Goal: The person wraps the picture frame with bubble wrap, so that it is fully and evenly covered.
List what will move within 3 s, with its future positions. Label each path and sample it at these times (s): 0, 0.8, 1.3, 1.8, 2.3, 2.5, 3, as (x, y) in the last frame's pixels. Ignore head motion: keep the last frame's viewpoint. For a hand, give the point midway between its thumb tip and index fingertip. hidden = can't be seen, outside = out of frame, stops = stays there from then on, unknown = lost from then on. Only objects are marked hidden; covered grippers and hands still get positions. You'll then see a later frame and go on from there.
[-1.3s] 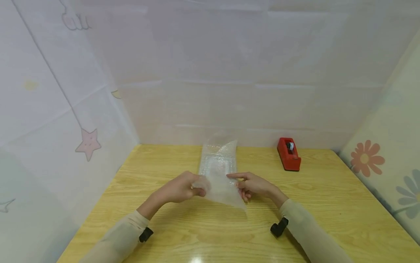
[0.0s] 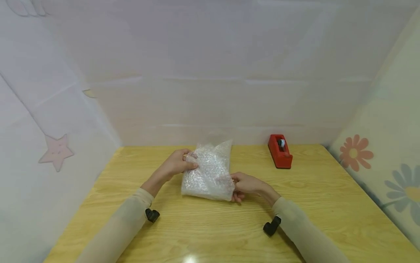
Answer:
left hand: (192, 162) (198, 153) (204, 148) (203, 151) (202, 157) stops

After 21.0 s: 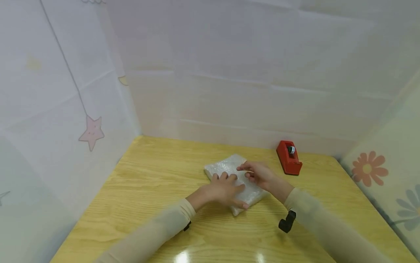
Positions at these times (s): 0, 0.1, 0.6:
left hand: (241, 197) (239, 197) (227, 184)
right hand: (236, 166) (234, 169) (233, 175)

